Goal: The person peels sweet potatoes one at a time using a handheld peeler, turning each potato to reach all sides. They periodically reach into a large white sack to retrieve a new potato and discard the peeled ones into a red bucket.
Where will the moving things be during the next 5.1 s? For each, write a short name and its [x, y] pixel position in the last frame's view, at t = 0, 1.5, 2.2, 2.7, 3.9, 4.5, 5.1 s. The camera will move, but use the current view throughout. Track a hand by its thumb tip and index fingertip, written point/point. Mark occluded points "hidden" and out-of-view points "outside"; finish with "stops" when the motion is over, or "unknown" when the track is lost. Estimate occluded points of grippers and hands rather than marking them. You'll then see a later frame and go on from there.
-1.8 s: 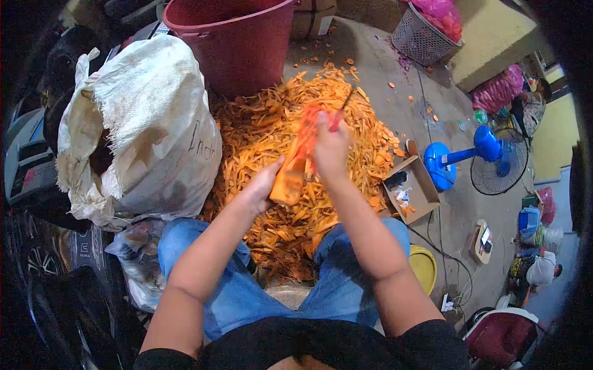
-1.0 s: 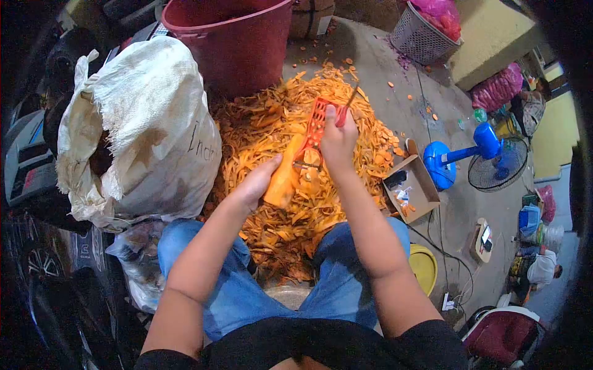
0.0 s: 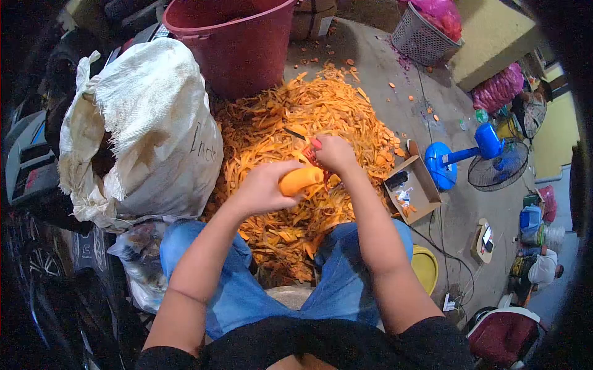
peeled orange sweet potato: [296, 181] [274, 158] [277, 157] [274, 160] [285, 173] [291, 177] [274, 164]
red-orange plastic peeler: [313, 158] [311, 174] [311, 168] [310, 174] [290, 154] [343, 125] [321, 137]
red-handled knife: [306, 139] [298, 144] [298, 147] [294, 152] [310, 123] [376, 106] [352, 108]
left hand: [297, 195]/[302, 169] [281, 172]/[275, 149] [290, 172]/[286, 149] [286, 169]/[284, 148] [277, 145]/[295, 145] [283, 152]/[301, 164] [268, 139]/[285, 153]
right hand: [317, 150]/[317, 148] [310, 150]/[311, 145] [311, 148]/[306, 140] [304, 160]/[289, 137] [300, 126]/[302, 132] [358, 108]/[356, 117] [336, 112]/[335, 123]

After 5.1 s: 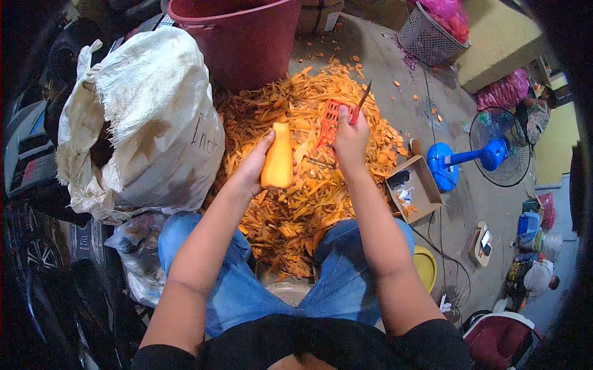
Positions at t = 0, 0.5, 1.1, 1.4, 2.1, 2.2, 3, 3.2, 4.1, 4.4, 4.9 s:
peeled orange sweet potato: [278, 158] [274, 150] [279, 142] [287, 140] [272, 135] [274, 135] [286, 150] [290, 170] [288, 165] [286, 164] [291, 167]
red-orange plastic peeler: [327, 132] [311, 152] [299, 181] [315, 163] [303, 165] [305, 164] [316, 170] [319, 172] [331, 181] [321, 187] [329, 177]
red-handled knife: [359, 105] [309, 123] [311, 127] [327, 112] [293, 138] [295, 138] [310, 141] [311, 143] [317, 150] [301, 163] [318, 146]
left hand: [273, 133]/[289, 147] [289, 149]/[278, 133] [276, 144]/[272, 126] [277, 163]/[273, 143] [278, 155]/[267, 132] [276, 155]/[267, 131] [290, 169]/[282, 142] [289, 176]/[284, 148] [279, 179]/[280, 157] [275, 178]/[275, 158] [282, 182]/[284, 157]
right hand: [344, 107]/[341, 119] [311, 129]/[317, 132] [292, 144]/[286, 142] [310, 123]/[305, 127] [306, 148]/[309, 143] [305, 145]/[312, 141] [313, 148]/[316, 142] [302, 148]/[307, 143] [329, 161]/[338, 157] [322, 171]/[325, 165] [332, 157]/[336, 156]

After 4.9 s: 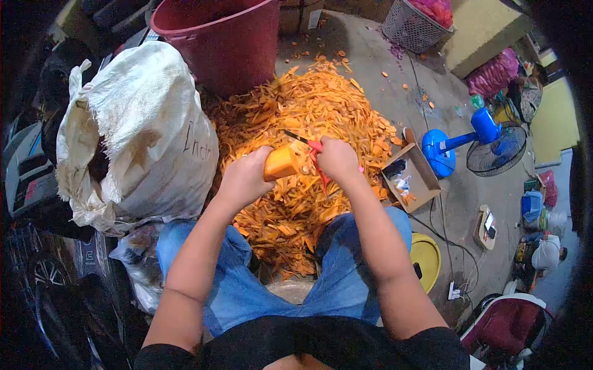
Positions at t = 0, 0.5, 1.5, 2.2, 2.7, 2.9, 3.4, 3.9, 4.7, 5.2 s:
peeled orange sweet potato: [279, 164] [284, 189] [284, 192] [284, 193] stops
red-orange plastic peeler: [320, 171] [318, 177] [315, 169] [314, 169] [311, 160] [308, 149] stops
left hand: [271, 180]/[271, 155] [272, 200]/[278, 181] [270, 205]/[278, 184] unknown
right hand: [320, 151]/[325, 150] [316, 163]/[319, 162] [315, 154]/[323, 151] [315, 154]/[321, 150] [309, 150]/[321, 148] [310, 139]/[319, 137] [311, 141]/[320, 137] [316, 141]/[317, 128] [311, 146]/[309, 130] [311, 148]/[306, 121]

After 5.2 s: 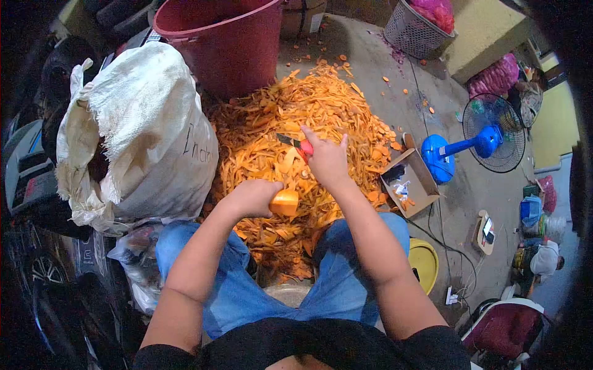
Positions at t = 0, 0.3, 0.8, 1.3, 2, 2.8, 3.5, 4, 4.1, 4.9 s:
peeled orange sweet potato: [284, 202] [284, 202] [273, 217] hidden hidden hidden hidden hidden hidden hidden
unpeeled brownish sweet potato: hidden hidden hidden hidden hidden hidden hidden hidden [82, 133] [289, 160]
red-orange plastic peeler: [303, 156] [304, 164] [315, 183] [319, 178] [315, 181] [312, 180] [314, 181] [316, 181] [313, 182] [327, 148]
red-handled knife: [298, 144] [300, 141] [301, 150] [305, 145] [296, 148] [295, 151] [297, 150] [298, 149] [295, 150] [352, 113]
left hand: [269, 213]/[275, 194] [269, 214]/[275, 194] [258, 224]/[264, 209] [123, 15]/outside [139, 155]/[136, 157] [140, 151]/[137, 153] [146, 145]/[143, 146] [113, 136]/[112, 136] [87, 138]/[82, 137] [279, 145]/[294, 151]
right hand: [310, 153]/[306, 126] [309, 155]/[308, 138] [308, 162]/[310, 160] [310, 159]/[311, 157] [307, 163]/[307, 156] [307, 164]/[306, 157] unknown

